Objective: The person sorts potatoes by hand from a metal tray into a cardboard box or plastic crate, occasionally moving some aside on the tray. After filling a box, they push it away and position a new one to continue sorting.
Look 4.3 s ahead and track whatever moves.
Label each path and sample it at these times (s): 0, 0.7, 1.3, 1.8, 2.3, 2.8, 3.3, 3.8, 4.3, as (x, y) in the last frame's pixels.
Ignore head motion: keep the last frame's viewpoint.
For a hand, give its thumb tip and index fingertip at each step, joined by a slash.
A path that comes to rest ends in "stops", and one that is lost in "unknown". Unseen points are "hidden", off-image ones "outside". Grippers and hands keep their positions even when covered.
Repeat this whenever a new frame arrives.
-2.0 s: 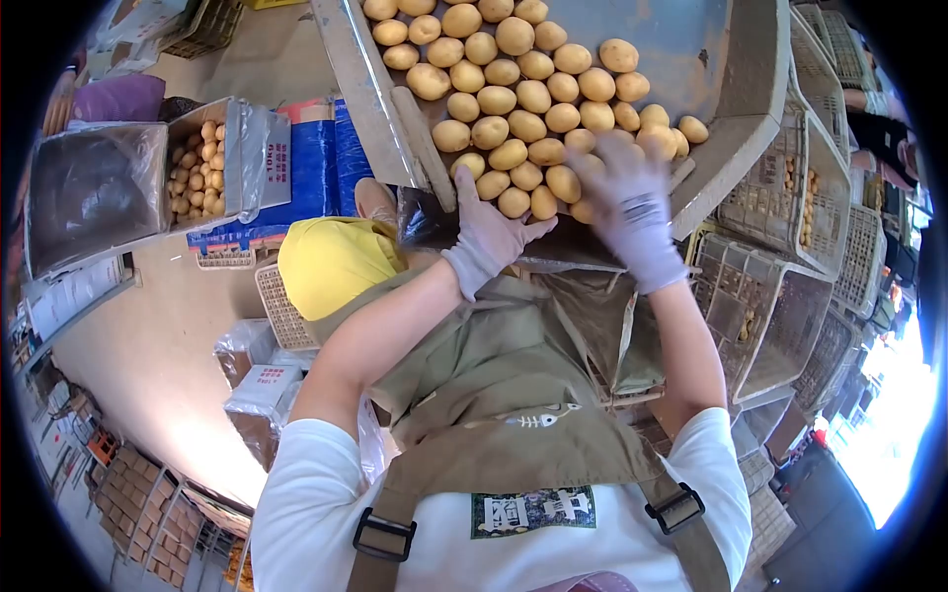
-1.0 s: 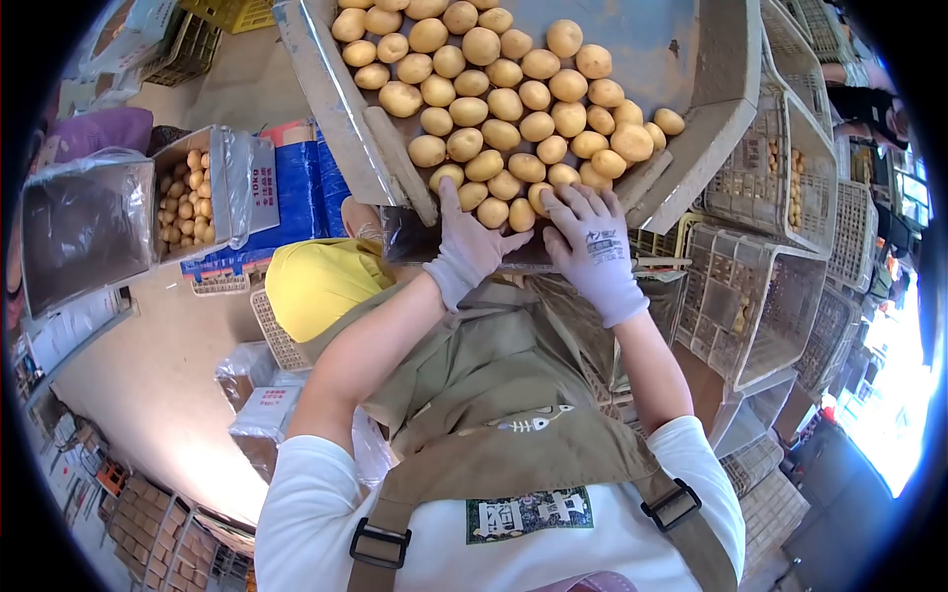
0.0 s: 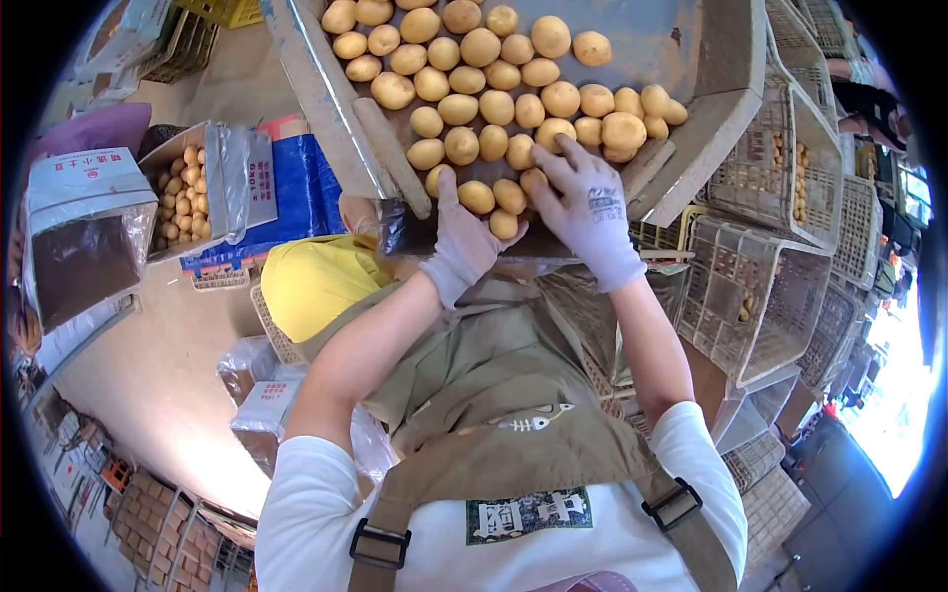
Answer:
plastic-lined cardboard box: (507, 244) (507, 244) (510, 240) (514, 264) (515, 255) stops
yellow potato: (555, 136) (836, 196) hidden hidden hidden hidden hidden hidden hidden
right hand: (540, 186)/(535, 148) (809, 199)/(839, 196) (506, 271)/(506, 261) (513, 309)/(496, 295) (513, 293)/(503, 279) (506, 221)/(492, 176) (519, 208)/(514, 160) (524, 124)/(518, 92) (499, 91)/(510, 64)

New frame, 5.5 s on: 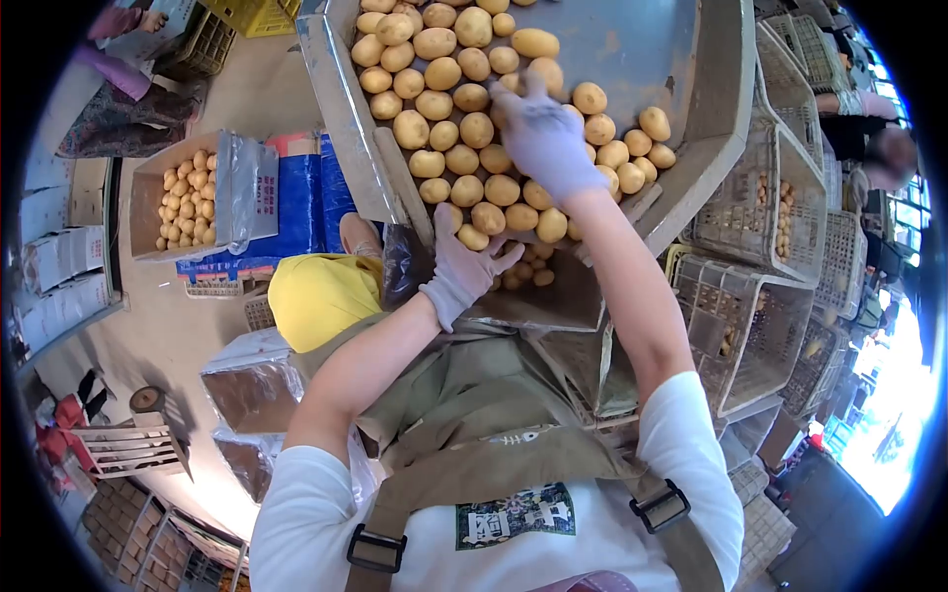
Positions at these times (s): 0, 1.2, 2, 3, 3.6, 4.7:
large round potato: (544, 77) (568, 111) hidden hidden hidden hidden
right hand: (513, 115)/(500, 89) (570, 136)/(579, 83) (762, 315)/(759, 303) (721, 176)/(727, 156) (466, 37)/(479, 6) (814, 165)/(837, 134)

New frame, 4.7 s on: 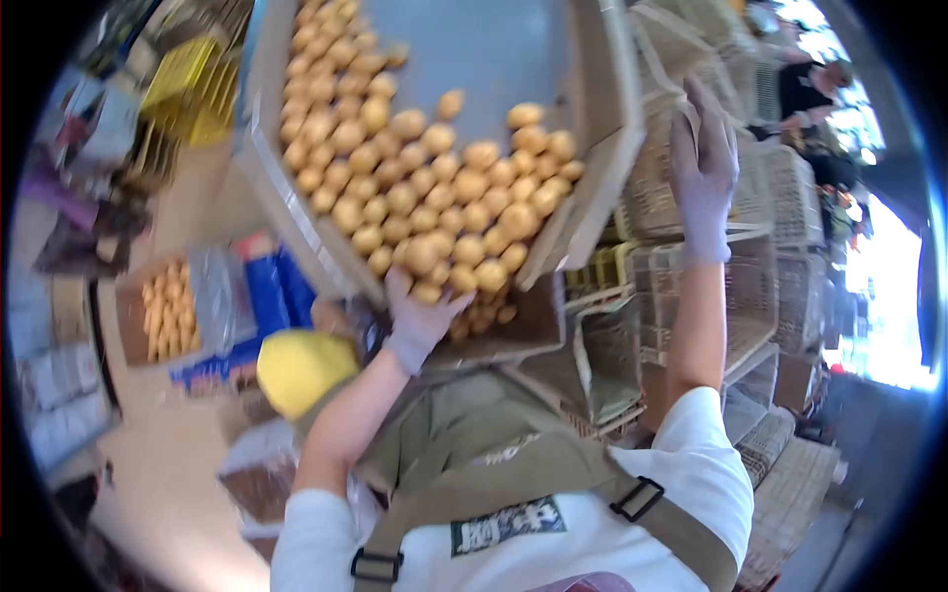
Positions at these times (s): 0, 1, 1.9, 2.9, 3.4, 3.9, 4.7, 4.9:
large oval potato: hidden (465, 187) (465, 187) (474, 217) (491, 234) (479, 243) (656, 269) (779, 373)
right hand: (678, 119)/(688, 81) (484, 292)/(476, 263) (468, 274)/(464, 248) (486, 206)/(474, 189) (513, 222)/(485, 218) (500, 241)/(484, 214) (680, 281)/(663, 251) (770, 361)/(765, 352)

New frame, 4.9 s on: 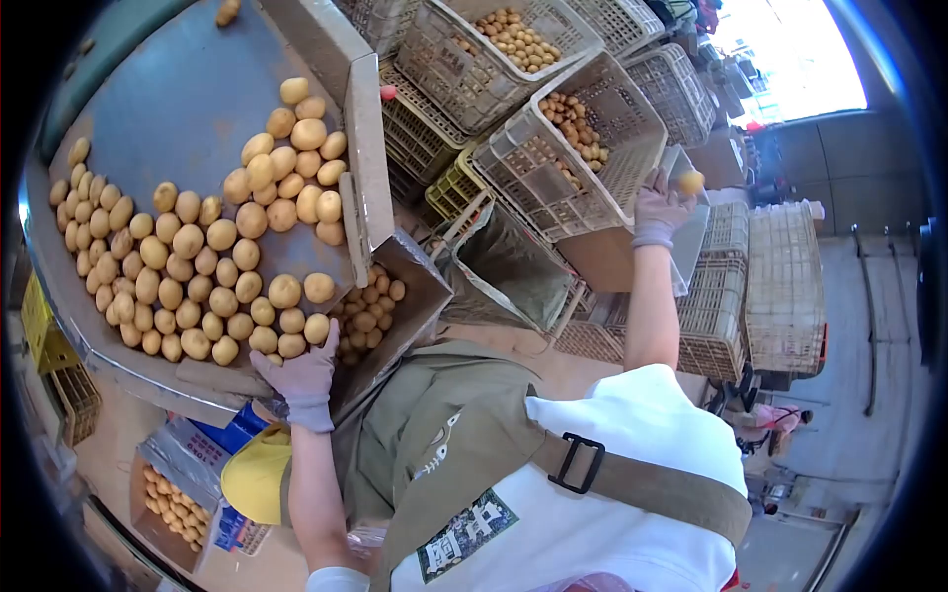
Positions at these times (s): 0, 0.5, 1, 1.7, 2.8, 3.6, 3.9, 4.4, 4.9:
left hand: (252, 344)/(277, 308) (253, 360)/(276, 319) (261, 356)/(283, 330) (256, 356)/(278, 317) (265, 364)/(269, 327) (248, 359)/(272, 315) stops
right hand: (672, 176)/(661, 170) (344, 316)/(316, 298) (292, 302)/(260, 272) (251, 260)/(234, 246) (382, 89)/(363, 60) (244, 238)/(222, 225) (258, 256)/(232, 240) (309, 214)/(273, 205) (195, 224)/(186, 201)

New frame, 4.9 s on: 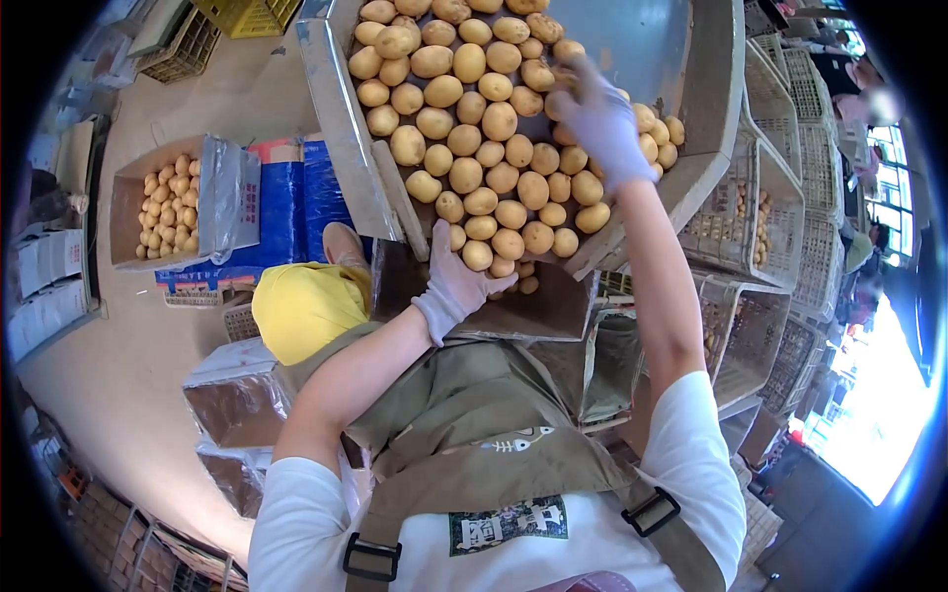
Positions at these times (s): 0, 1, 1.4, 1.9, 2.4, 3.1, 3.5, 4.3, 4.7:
blemished oblong potato: (567, 56) (615, 384) hidden hidden hidden hidden hidden hidden hidden
blemished potato: hidden hidden hidden outside (611, 342) hidden hidden hidden hidden
right hand: (553, 92)/(561, 68) (661, 328)/(676, 306) (526, 62)/(539, 35) (536, 8)/outside (639, 363)/(652, 344) (618, 205)/(621, 170) (612, 277)/(612, 244) (640, 348)/(654, 328) (487, 142)/(519, 107)

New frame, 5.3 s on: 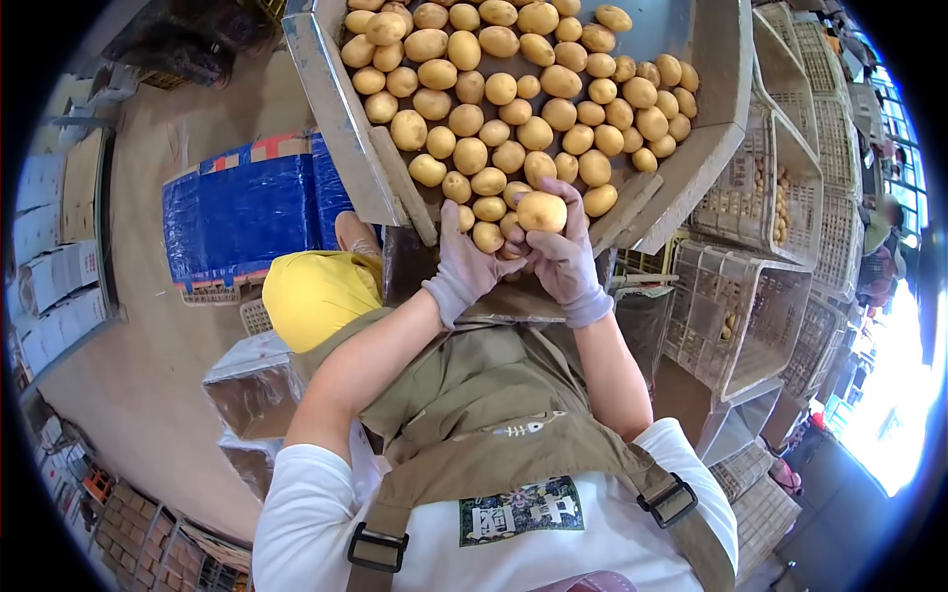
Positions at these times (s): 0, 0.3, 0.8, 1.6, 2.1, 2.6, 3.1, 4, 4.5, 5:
large yellow potato: (541, 213) (544, 230) (542, 220) (478, 207) stops
brownish potato: hidden hidden hidden hidden hidden hidden (667, 104) (671, 114) (632, 79) hidden
right hand: (532, 241)/(549, 188) (555, 208)/(552, 200) (539, 225)/(547, 191) (539, 254)/(542, 217) (550, 215)/(551, 190) (522, 124)/(525, 97) (751, 178)/(768, 158) (642, 110)/(665, 85) (611, 98)/(628, 60) (694, 205)/(706, 179)

